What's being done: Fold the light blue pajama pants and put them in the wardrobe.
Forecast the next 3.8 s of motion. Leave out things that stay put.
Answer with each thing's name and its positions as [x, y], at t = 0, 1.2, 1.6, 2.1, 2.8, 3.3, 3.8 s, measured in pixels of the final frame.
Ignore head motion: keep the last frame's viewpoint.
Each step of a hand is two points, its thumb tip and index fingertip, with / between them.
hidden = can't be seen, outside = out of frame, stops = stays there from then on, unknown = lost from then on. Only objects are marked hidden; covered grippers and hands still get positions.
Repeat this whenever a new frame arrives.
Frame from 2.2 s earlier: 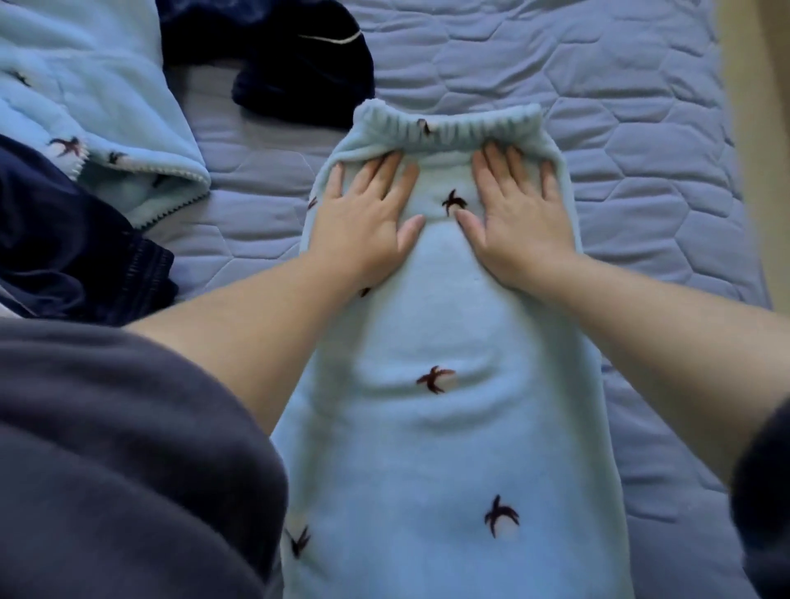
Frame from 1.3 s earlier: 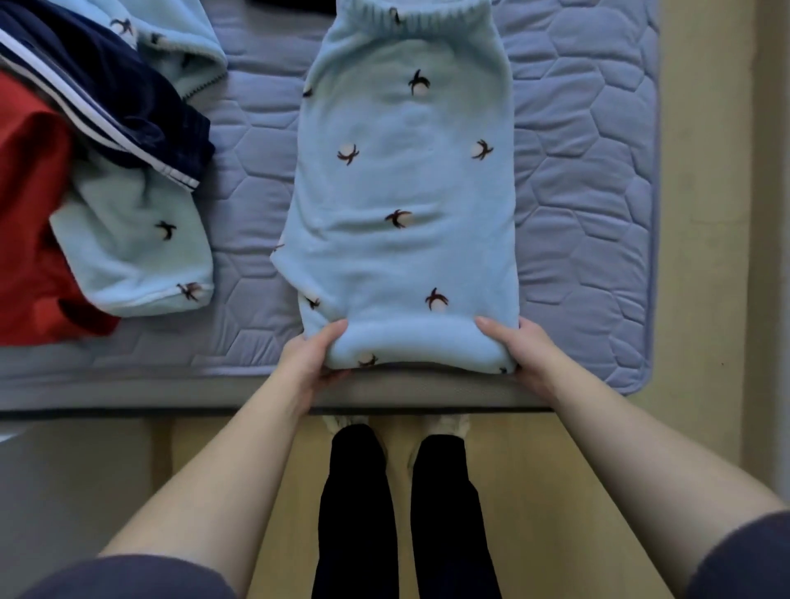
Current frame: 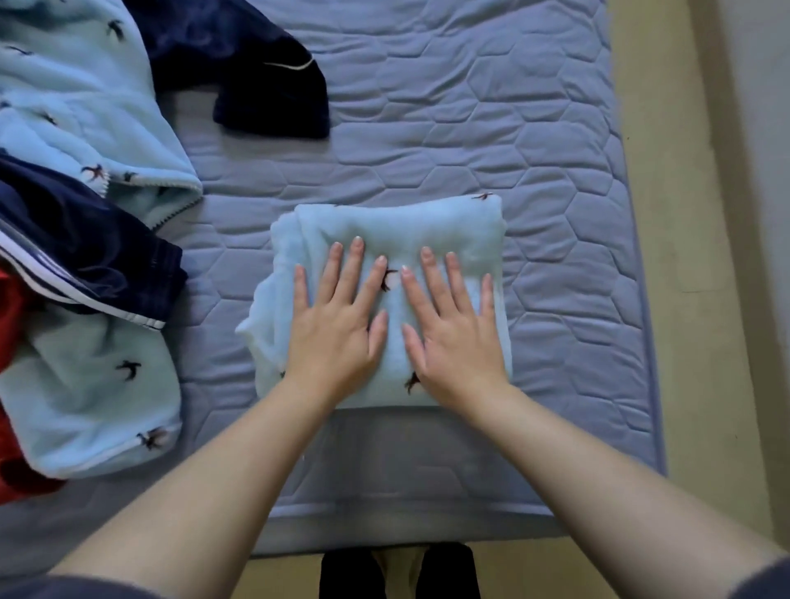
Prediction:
left hand: [383, 312]/[376, 258] [269, 220]/[269, 246] [297, 194]/[284, 211] [280, 201]/[280, 220] [257, 229]/[265, 267] [256, 295]/[266, 334] [290, 312]/[257, 313]
right hand: [405, 325]/[408, 267] [493, 195]/[495, 214] [466, 177]/[473, 203] [484, 183]/[484, 203] [494, 217]/[490, 245] [496, 270]/[482, 304] [483, 309]/[494, 315]

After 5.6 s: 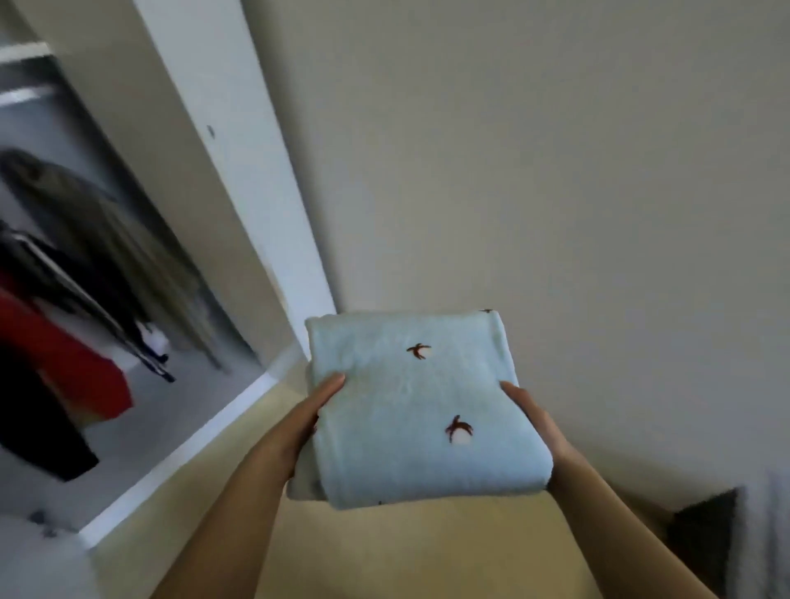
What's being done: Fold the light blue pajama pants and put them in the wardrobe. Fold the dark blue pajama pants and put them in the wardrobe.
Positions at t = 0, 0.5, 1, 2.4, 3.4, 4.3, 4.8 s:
light blue fleece pajama pants: [420, 408] outside outside outside outside hidden hidden

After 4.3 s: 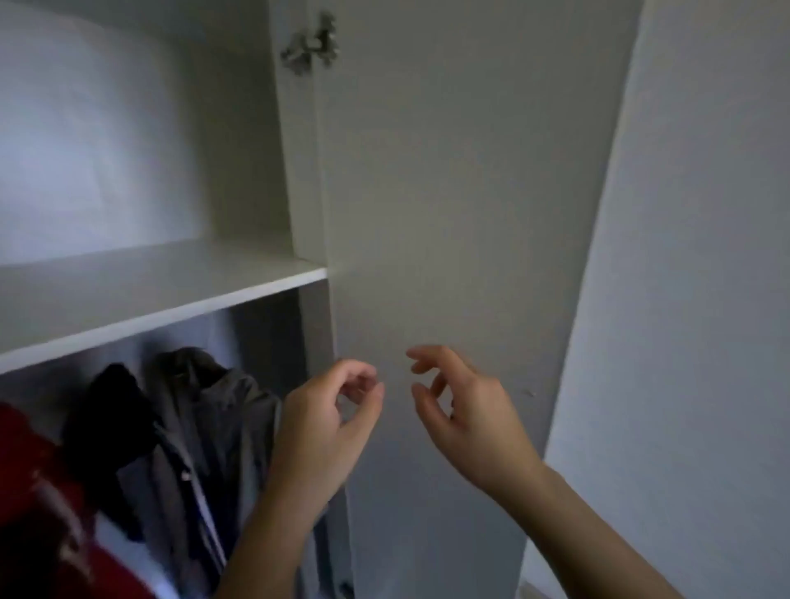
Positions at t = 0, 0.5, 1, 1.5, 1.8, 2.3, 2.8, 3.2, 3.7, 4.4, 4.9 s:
left hand: [380, 387]/[378, 381] outside unknown
right hand: [413, 385]/[407, 351] outside unknown

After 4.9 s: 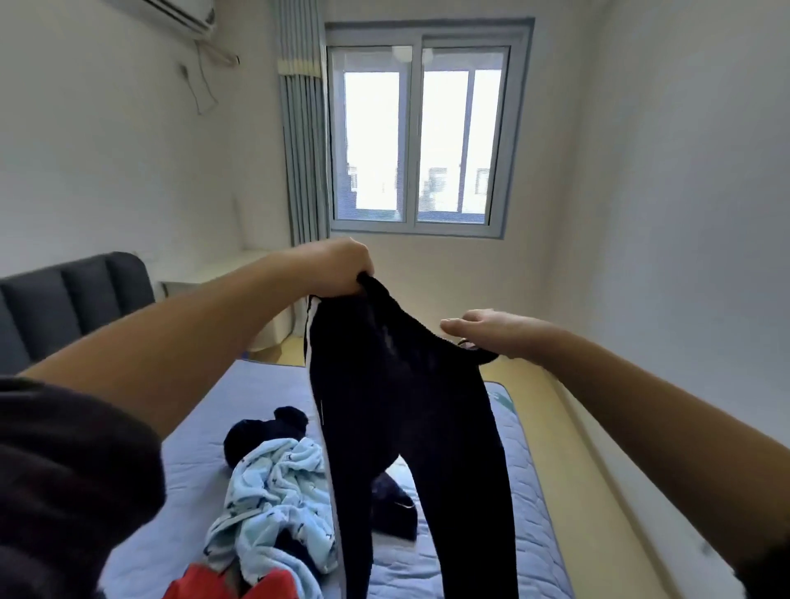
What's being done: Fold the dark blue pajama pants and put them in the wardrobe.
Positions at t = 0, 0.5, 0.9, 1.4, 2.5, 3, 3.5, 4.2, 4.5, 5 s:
dark blue pajama pants with white stripes: [405, 432] [370, 446] [386, 440] [401, 423] [398, 471] [388, 535] [403, 521] [419, 529] [422, 516] [425, 489]
left hand: [356, 285]/[348, 295] [284, 292]/[288, 303] [308, 273]/[310, 282] [323, 266]/[330, 275] [336, 371]/[341, 354] [337, 428]/[337, 416] [346, 408]/[347, 400] [367, 400]/[371, 399] [375, 400]/[370, 392] [385, 359]/[383, 350]
right hand: [441, 327]/[452, 338] [491, 337]/[471, 343] [489, 312]/[479, 310] [523, 276]/[511, 280] [492, 371]/[495, 366] [483, 471]/[450, 437] [522, 439]/[518, 436] [522, 437]/[528, 437] [514, 421]/[517, 419] [520, 394]/[524, 394]

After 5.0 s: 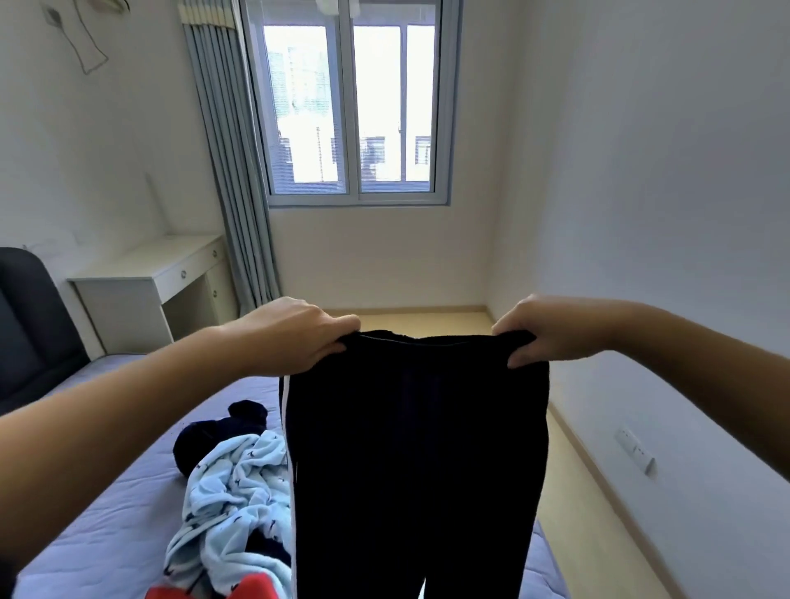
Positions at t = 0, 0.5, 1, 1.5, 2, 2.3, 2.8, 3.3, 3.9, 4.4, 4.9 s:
dark blue pajama pants with white stripes: [413, 482] [441, 445] [423, 472] [397, 468] [368, 435] [358, 414] [382, 369] [406, 358] [394, 344] [378, 310] [369, 314]
left hand: [352, 342]/[348, 331] [380, 301]/[387, 312] [366, 344]/[390, 356] [351, 380]/[338, 368] [336, 327]/[324, 321] [324, 308]/[314, 308] [314, 264]/[319, 254] [348, 218]/[349, 208] [342, 141]/[343, 133] [348, 111]/[345, 82] [342, 168]/[327, 151]
right hand: [506, 362]/[513, 362] [479, 314]/[466, 305] [435, 353]/[428, 343] [423, 355]/[422, 342] [420, 337]/[405, 320] [418, 330]/[417, 330] [429, 251]/[421, 253] [458, 235]/[461, 228] [451, 132]/[457, 134] [453, 104]/[454, 106] [436, 214]/[415, 209]

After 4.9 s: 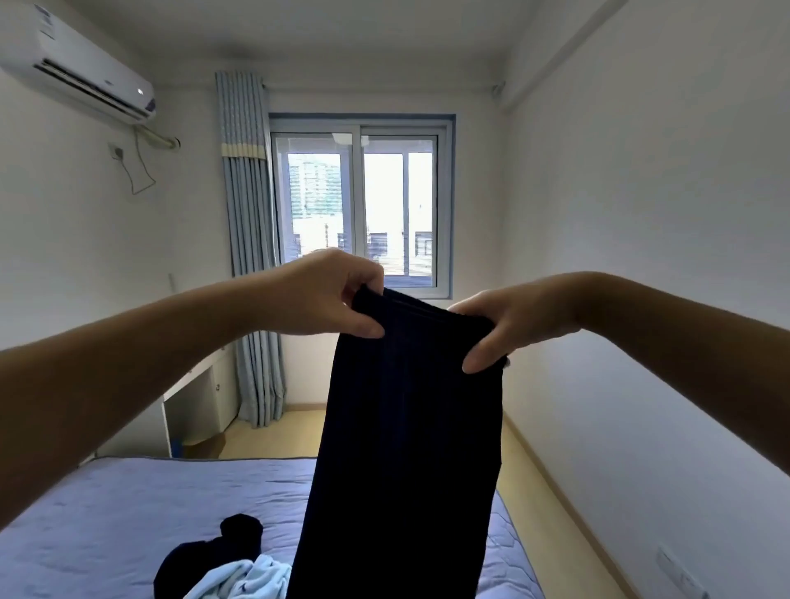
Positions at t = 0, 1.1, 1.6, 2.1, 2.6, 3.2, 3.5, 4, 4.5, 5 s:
dark blue pajama pants with white stripes: [405, 463] [442, 400] [447, 323] [497, 346] [477, 360] [491, 343] outside outside outside outside
left hand: [381, 330]/[368, 316] [408, 305]/[405, 306] [420, 201]/[420, 197] [442, 179]/[447, 173] [440, 271]/[446, 266] [460, 265]/[462, 262] [460, 570]/[464, 558] outside outside outside
right hand: [462, 365]/[441, 357] [463, 309]/[467, 300] [485, 209]/[486, 198] [527, 180]/[520, 167] [499, 266]/[501, 261] [527, 269]/[533, 260] [571, 586]/[580, 567] outside outside outside

